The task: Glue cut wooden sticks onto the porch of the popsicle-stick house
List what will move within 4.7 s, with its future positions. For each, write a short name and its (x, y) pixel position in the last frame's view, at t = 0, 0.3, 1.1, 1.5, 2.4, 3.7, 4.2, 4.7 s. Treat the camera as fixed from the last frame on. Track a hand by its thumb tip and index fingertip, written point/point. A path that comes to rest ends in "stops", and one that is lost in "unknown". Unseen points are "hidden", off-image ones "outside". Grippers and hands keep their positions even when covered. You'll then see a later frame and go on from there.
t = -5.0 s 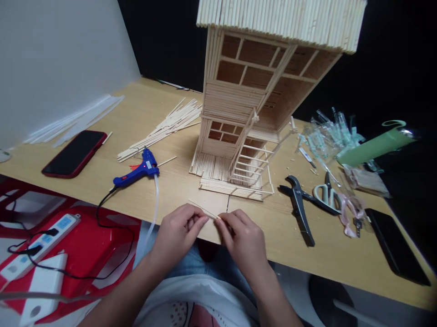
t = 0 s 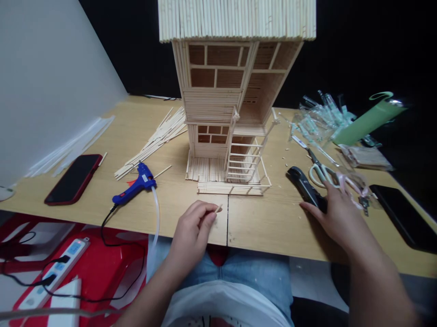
black cutting pliers: (309, 193) (311, 197) (317, 217) (306, 228) (266, 247) (283, 259) (301, 202) (299, 204)
thin wooden stick: (218, 209) (215, 212) (246, 221) (238, 209) (269, 227) (276, 233) (217, 209) (200, 193)
left hand: (213, 213)/(220, 214) (213, 208)/(209, 208) (239, 222)/(233, 221) (221, 216)/(219, 216) (262, 234)/(258, 235) (272, 233)/(274, 238) (213, 208)/(216, 210) (195, 191)/(197, 194)

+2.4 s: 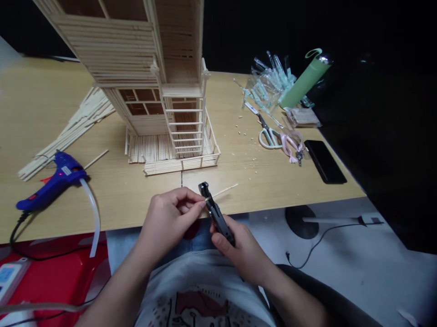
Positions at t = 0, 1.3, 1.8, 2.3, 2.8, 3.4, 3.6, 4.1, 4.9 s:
black cutting pliers: (216, 213) (232, 220) (249, 167) stops
thin wooden stick: (213, 195) (223, 199) (159, 190) (137, 176) (131, 168) (127, 161) (128, 159) (134, 159) (134, 159)
left hand: (206, 203)/(204, 205) (219, 200)/(221, 204) (154, 189)/(158, 191) (129, 176)/(133, 179) (102, 168)/(103, 162) (113, 162)/(117, 163) (118, 159)/(122, 158) (130, 158)/(133, 158) (127, 158)/(131, 158)
right hand: (208, 234)/(211, 235) (223, 225)/(233, 249) (241, 178)/(259, 163) (165, 180)/(160, 177) (139, 155)/(140, 161) (136, 154)/(140, 160) (137, 155)/(139, 159) (135, 156)/(139, 159) (140, 157)/(140, 160)

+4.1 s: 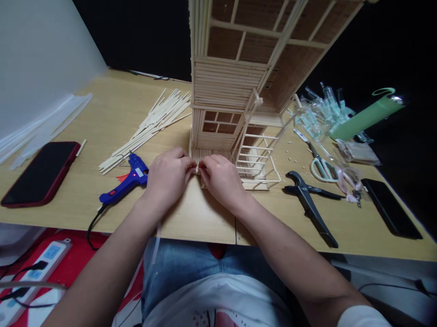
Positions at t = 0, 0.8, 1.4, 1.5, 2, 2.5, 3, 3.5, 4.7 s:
thin wooden stick: (197, 169) (197, 169) (197, 169) (197, 169) (199, 169) (200, 168) (200, 168) (201, 170) (207, 176)
left hand: (195, 168)/(194, 167) (193, 168)/(192, 167) (189, 167)/(189, 165) (191, 167)/(191, 164) (196, 167)/(194, 168) (196, 165)/(194, 168) (196, 165)/(195, 170) (156, 163)/(154, 162) (177, 189)/(178, 179)
right hand: (201, 166)/(200, 169) (204, 168)/(200, 171) (204, 169)/(201, 171) (204, 169)/(201, 171) (203, 169)/(200, 171) (204, 170)/(200, 167) (204, 169)/(200, 170) (204, 169)/(200, 171) (204, 176)/(198, 178)

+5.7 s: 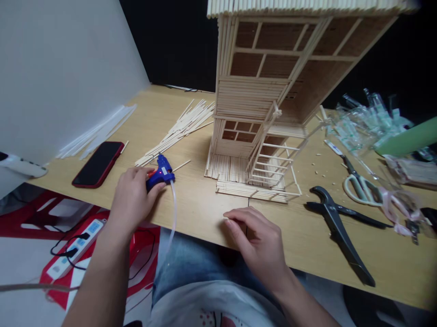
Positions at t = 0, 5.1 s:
thin wooden stick: (226, 219) (221, 177)
left hand: (168, 183)/(159, 169) (154, 186)/(154, 176)
right hand: (229, 221)/(224, 221) (227, 178)/(218, 179)

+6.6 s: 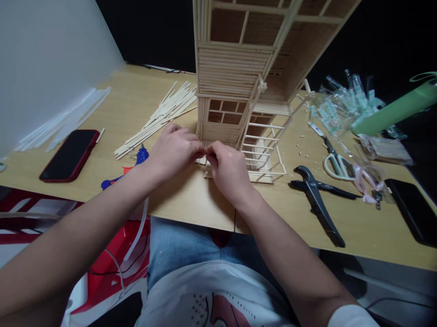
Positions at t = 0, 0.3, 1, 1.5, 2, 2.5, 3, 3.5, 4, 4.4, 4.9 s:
left hand: (203, 151)/(200, 155) (202, 150)/(198, 156) (201, 151)/(196, 155) (202, 151)/(197, 157) (186, 142)/(185, 145) (189, 148)/(188, 151) (199, 154)/(198, 154) (202, 155)/(198, 157) (203, 155)/(199, 157) (203, 155)/(199, 157) (183, 151)/(184, 149)
right hand: (213, 154)/(205, 157) (219, 154)/(208, 153) (211, 158)/(204, 155) (211, 157)/(204, 158) (207, 155)/(204, 158) (207, 155)/(204, 158) (204, 156)/(203, 158) (212, 158)/(205, 154) (210, 159)/(206, 161) (211, 159)/(206, 160) (209, 158)/(202, 148)

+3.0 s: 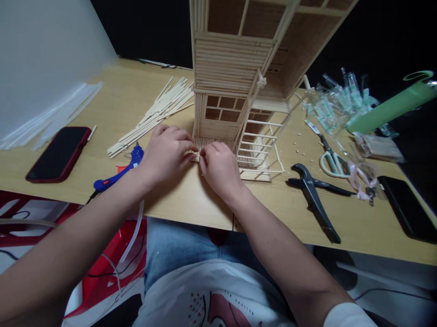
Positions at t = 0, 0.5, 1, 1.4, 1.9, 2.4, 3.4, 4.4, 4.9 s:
left hand: (196, 153)/(196, 153) (199, 154)/(195, 155) (200, 153)/(196, 155) (200, 154)/(196, 155) (179, 149)/(180, 147) (188, 153)/(187, 153) (179, 162)/(179, 157) (228, 233)/(236, 228) (219, 197)/(211, 209)
right hand: (202, 154)/(200, 156) (210, 156)/(202, 152) (208, 158)/(203, 159) (209, 158)/(203, 159) (206, 156)/(200, 146) (201, 155)/(195, 148) (229, 157)/(229, 160) (242, 265)/(212, 252) (302, 283)/(289, 288)

